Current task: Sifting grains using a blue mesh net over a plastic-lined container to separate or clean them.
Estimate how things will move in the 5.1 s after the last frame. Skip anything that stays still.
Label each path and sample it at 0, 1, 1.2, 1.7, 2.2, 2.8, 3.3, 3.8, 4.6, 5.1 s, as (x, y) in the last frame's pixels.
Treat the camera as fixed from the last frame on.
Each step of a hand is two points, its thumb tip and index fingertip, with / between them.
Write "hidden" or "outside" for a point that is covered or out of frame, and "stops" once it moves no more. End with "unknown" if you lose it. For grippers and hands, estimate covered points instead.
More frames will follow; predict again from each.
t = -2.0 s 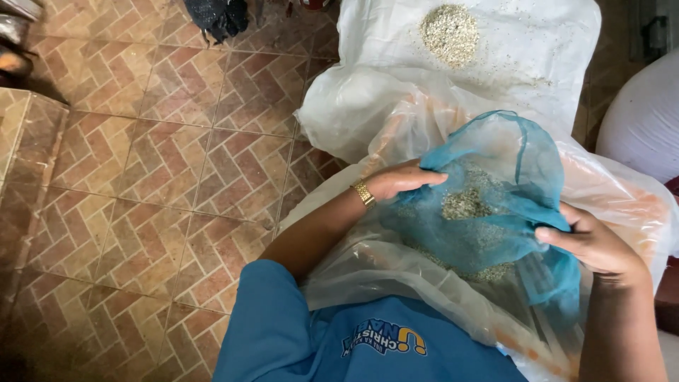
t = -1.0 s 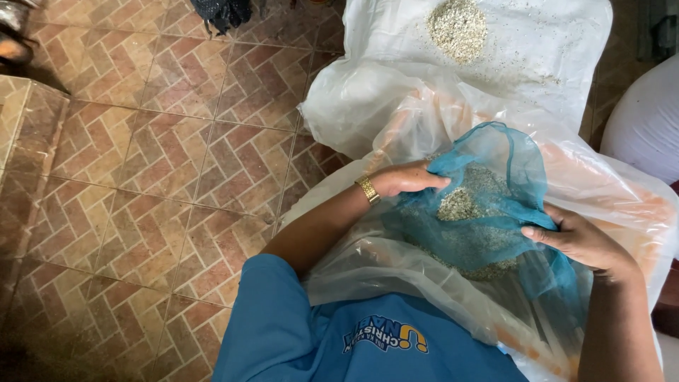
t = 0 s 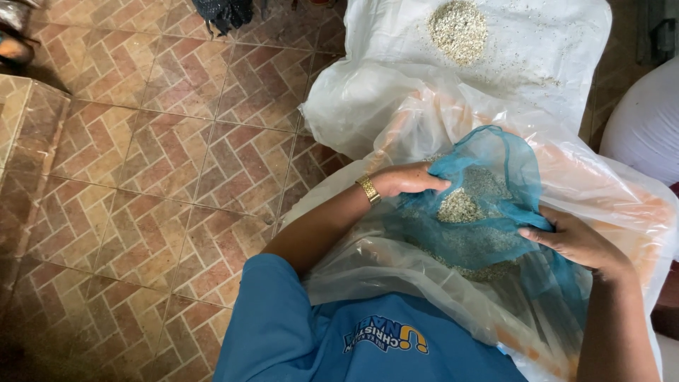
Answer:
left hand: (451, 185)/(436, 193) (451, 192)/(460, 187) (449, 195)/(463, 184) (448, 194)/(461, 187) (448, 194)/(461, 190) (445, 185)/(455, 178) (459, 171)/(468, 183) (460, 157)/(480, 170) stops
right hand: (518, 230)/(522, 225) (538, 232)/(531, 196) (522, 232)/(541, 204) (520, 232)/(538, 204) (521, 232)/(535, 202) (531, 236)/(538, 202) (512, 229)/(514, 226) (508, 235)/(505, 230) (511, 235)/(506, 229) (511, 234)/(506, 223)

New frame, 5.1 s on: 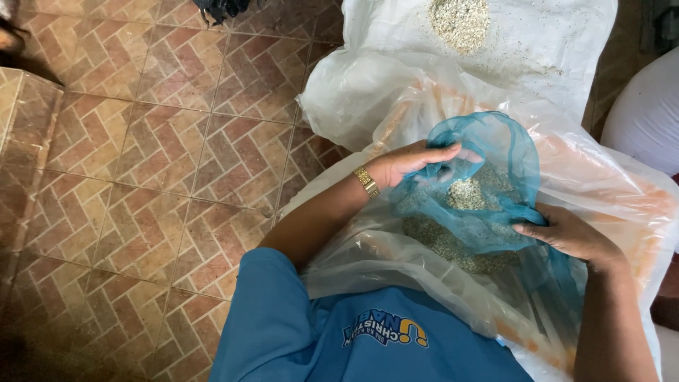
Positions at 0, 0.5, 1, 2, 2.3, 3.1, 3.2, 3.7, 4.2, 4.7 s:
blue mesh net: (473, 186) (473, 184) (495, 194) (485, 195) (503, 194) (482, 187) (482, 187) (495, 193) (484, 191) (483, 190)
left hand: (461, 146)/(481, 163) (456, 143)/(478, 156) (455, 159)/(455, 172) (456, 180)/(471, 173) (447, 181)/(445, 182) (461, 181)/(491, 163) (461, 178)/(487, 161) (448, 174)/(449, 175) (458, 179)/(477, 169) (462, 179)/(489, 167)
right hand: (512, 225)/(507, 214) (509, 227)/(506, 224) (560, 239)/(549, 217) (525, 222)/(518, 216) (569, 235)/(563, 225) (511, 222)/(509, 206) (512, 222)/(514, 226) (545, 227)/(540, 219) (517, 220)/(522, 226) (513, 221)/(513, 227)

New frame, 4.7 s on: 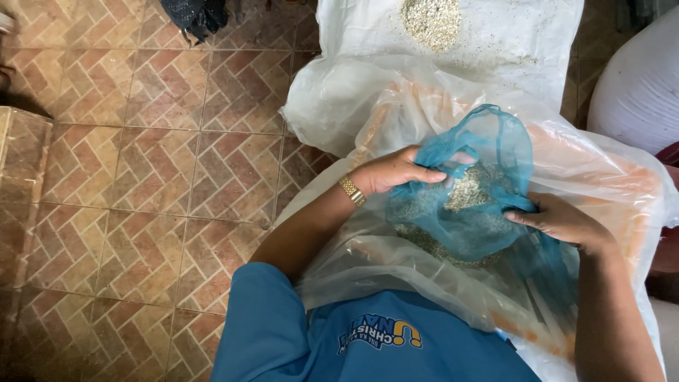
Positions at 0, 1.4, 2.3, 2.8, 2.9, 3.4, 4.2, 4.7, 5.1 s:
blue mesh net: (469, 186) (471, 187) (490, 189) (469, 178) (469, 177) (478, 182) (470, 185) (470, 182) (478, 186)
left hand: (445, 177)/(471, 162) (444, 178)/(466, 162) (431, 174)/(441, 168) (449, 166)/(469, 147) (468, 167)/(465, 156) (433, 173)/(448, 161) (444, 174)/(466, 157) (443, 169)/(464, 151) (428, 174)/(445, 163)
right hand: (504, 213)/(505, 219) (507, 214)/(525, 223) (546, 214)/(541, 213) (505, 208)/(497, 195) (502, 210)/(498, 197) (523, 209)/(515, 200) (507, 210)/(499, 202) (504, 210)/(506, 216) (528, 210)/(528, 211)

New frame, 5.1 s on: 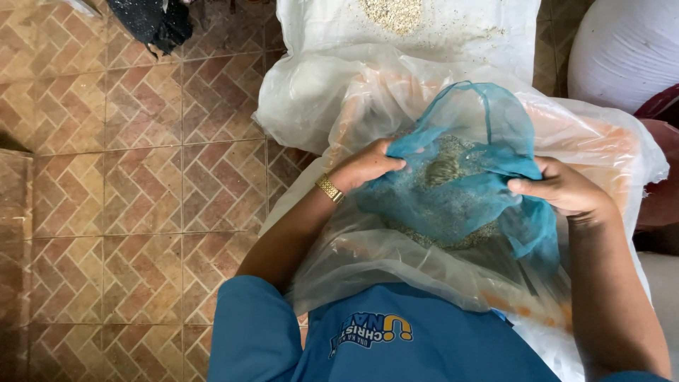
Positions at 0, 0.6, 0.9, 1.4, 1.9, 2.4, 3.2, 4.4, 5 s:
left hand: (406, 163)/(422, 149) (415, 164)/(434, 144) (416, 159)/(436, 134) (405, 163)/(415, 154) (416, 164)/(433, 139) (415, 161)/(435, 134) (407, 164)/(418, 148) (406, 161)/(416, 152) (414, 163)/(433, 137)
right hand: (510, 186)/(511, 187) (502, 180)/(505, 184) (493, 183)/(509, 192) (524, 180)/(522, 183) (501, 178)/(501, 182) (493, 185)/(514, 193) (526, 180)/(523, 182) (511, 182)/(508, 181) (492, 181)/(499, 189)

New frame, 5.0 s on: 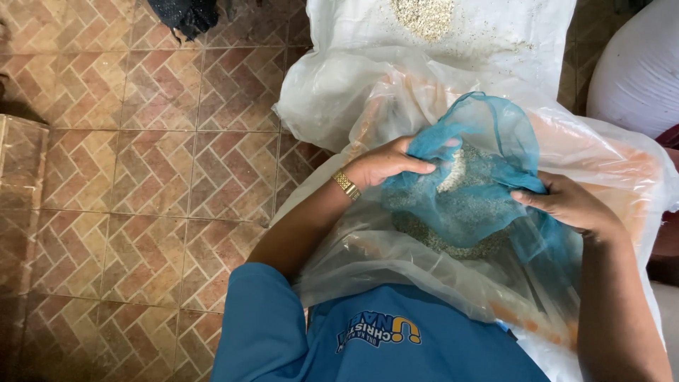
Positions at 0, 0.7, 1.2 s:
left hand: (435, 168)/(456, 144) (424, 166)/(435, 149) (425, 159)/(441, 141)
right hand: (510, 194)/(516, 203) (513, 189)/(509, 190) (520, 189)/(517, 187)

